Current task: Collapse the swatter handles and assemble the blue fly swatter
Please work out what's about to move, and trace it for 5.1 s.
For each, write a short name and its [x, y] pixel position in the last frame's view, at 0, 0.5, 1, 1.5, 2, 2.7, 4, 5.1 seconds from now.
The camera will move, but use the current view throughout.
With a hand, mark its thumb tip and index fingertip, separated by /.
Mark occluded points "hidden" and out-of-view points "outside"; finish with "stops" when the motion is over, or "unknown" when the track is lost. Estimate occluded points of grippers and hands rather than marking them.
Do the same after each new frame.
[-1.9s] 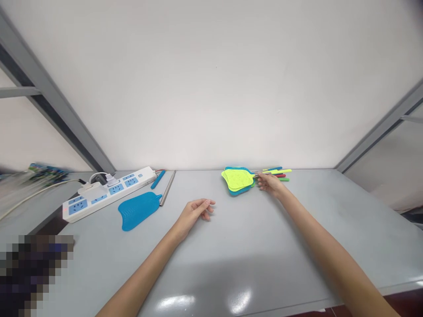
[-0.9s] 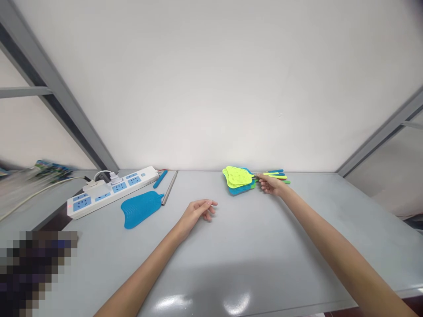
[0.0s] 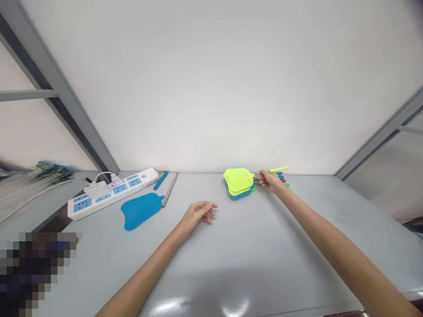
telescopic metal rod: [171, 189] [171, 189] [171, 189] [171, 189] [178, 186] [194, 192] [229, 216] [244, 205]
blue swatter head: [141, 210] [141, 210] [141, 210] [141, 210] [141, 210] [141, 210] [141, 210] [177, 202]
blue handle grip: [161, 180] [161, 180] [161, 180] [161, 180] [166, 180] [176, 179] stops
left hand: [212, 203]/[219, 208] [212, 203]/[219, 208] [211, 203]/[217, 205] [181, 193]/[177, 184] [176, 195]/[174, 190] [188, 199]/[188, 200] [195, 200]/[191, 195] [209, 213]/[207, 208]
right hand: [260, 172]/[257, 173] [256, 173]/[254, 174] [236, 191]/[237, 200] [230, 199]/[226, 208] [230, 199]/[226, 208] [231, 197]/[227, 206] [231, 203]/[224, 196] [229, 203]/[222, 202]

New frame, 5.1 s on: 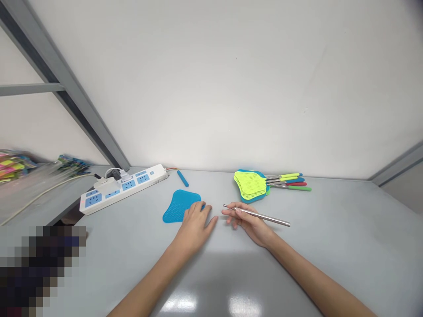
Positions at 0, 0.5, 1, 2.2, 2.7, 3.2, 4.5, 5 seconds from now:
blue swatter head: [181, 205] [190, 201] [190, 199] stops
blue handle grip: [182, 178] [182, 178] [182, 178] [203, 184] [220, 193] [222, 193] stops
left hand: [216, 217]/[215, 211] [212, 214]/[210, 201] [203, 205]/[197, 194] [191, 191]/[194, 183] [209, 205]/[212, 193] [210, 209]/[215, 203] [230, 217]/[230, 227] [234, 220]/[235, 231]
right hand: [239, 210]/[231, 207] [240, 207]/[231, 205] [239, 207]/[230, 205] [240, 206]/[232, 203] [240, 205]/[232, 203] [243, 202]/[231, 202] [235, 213]/[233, 217] [235, 219]/[244, 228]

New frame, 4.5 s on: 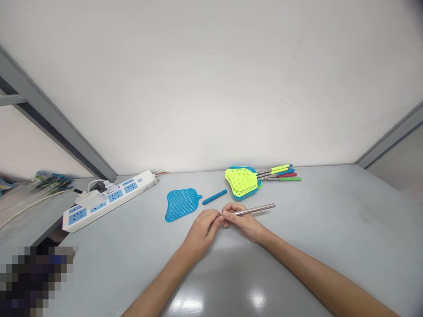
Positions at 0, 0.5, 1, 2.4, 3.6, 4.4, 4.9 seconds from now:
telescopic metal rod: [249, 211] [251, 210] [252, 208] [243, 208] [243, 208] [235, 207] [235, 205]
left hand: [222, 218]/[223, 228] [226, 220]/[229, 230] [226, 214]/[225, 228] [206, 209]/[201, 223] [204, 205]/[199, 219] [183, 199]/[185, 214] [182, 199]/[185, 214]
right hand: [226, 213]/[224, 217] [228, 218]/[237, 227] [228, 213]/[239, 223] [231, 202]/[236, 219] [227, 204]/[239, 216] [232, 202]/[243, 214] [233, 200]/[244, 214]

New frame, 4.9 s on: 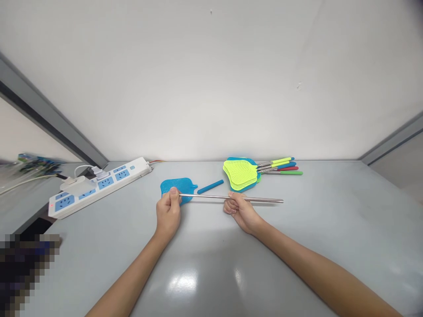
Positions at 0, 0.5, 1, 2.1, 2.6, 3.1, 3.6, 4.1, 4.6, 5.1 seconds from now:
telescopic metal rod: [231, 198] [231, 196] [230, 196] [231, 197] [226, 201] [218, 212] [215, 209] [216, 207] [213, 206] [209, 205]
left hand: [175, 190]/[178, 205] [178, 190]/[181, 204] [177, 189]/[181, 203] [173, 191]/[171, 206] [211, 210]/[218, 199] [219, 217]/[218, 219] [222, 209]/[216, 215] [221, 207]/[211, 214] [221, 208]/[199, 214] [214, 206]/[194, 214]
right hand: [229, 193]/[241, 207] [232, 191]/[241, 205] [231, 190]/[240, 205] [233, 192]/[244, 205] [229, 193]/[239, 207] [220, 206]/[229, 223] [222, 202]/[231, 215] stops

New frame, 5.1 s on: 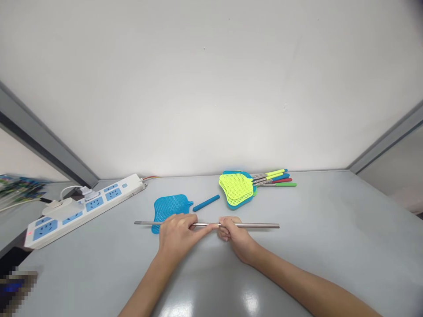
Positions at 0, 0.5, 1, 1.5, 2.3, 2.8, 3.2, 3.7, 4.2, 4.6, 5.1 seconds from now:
telescopic metal rod: [207, 225] [203, 222] [207, 220] [224, 216] [236, 232] [239, 220] [243, 225] [253, 228] [255, 232] [255, 234] [247, 226]
left hand: [212, 225]/[191, 235] [205, 221]/[186, 234] [216, 225]/[221, 219] [183, 216]/[179, 222] [218, 233]/[217, 245] [197, 225]/[194, 238] [203, 230]/[199, 242] [220, 237]/[224, 254] [224, 241]/[222, 255] [226, 241]/[226, 253] [216, 233]/[216, 249]
right hand: [221, 219]/[229, 233] [227, 214]/[239, 224] [226, 212]/[237, 225] [239, 206]/[242, 223] [223, 220]/[225, 246] [236, 213]/[240, 232] [230, 216]/[229, 244] [227, 222]/[231, 253] [228, 225]/[233, 262] [228, 224]/[231, 262] [238, 215]/[242, 239]

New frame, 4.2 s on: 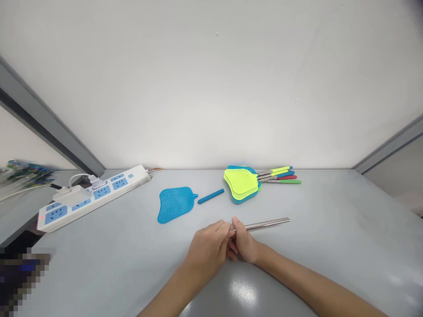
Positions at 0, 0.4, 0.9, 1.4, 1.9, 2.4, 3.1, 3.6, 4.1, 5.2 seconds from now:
telescopic metal rod: [258, 225] [259, 227] [252, 219] [255, 219] [253, 217] [253, 217] [246, 216] [246, 217] [247, 216] [244, 219]
blue swatter head: [176, 203] [176, 203] [176, 203] [176, 203] [176, 203] [175, 206] [175, 212] [189, 218] [190, 218] [180, 219]
left hand: [229, 232]/[226, 245] [230, 232]/[230, 244] [221, 224]/[220, 239] [226, 226]/[228, 244] [200, 208]/[199, 200] [194, 208]/[187, 197] [196, 210]/[195, 200] [209, 223]/[208, 208] [211, 224]/[208, 209] [192, 226]/[206, 211]
right hand: [232, 217]/[236, 253] [232, 216]/[234, 252] [243, 208]/[246, 231] [236, 212]/[244, 231] [242, 205]/[248, 224] [242, 205]/[247, 223] [234, 205]/[232, 220] [234, 205]/[228, 217] [234, 205]/[228, 217] [229, 209]/[225, 226]

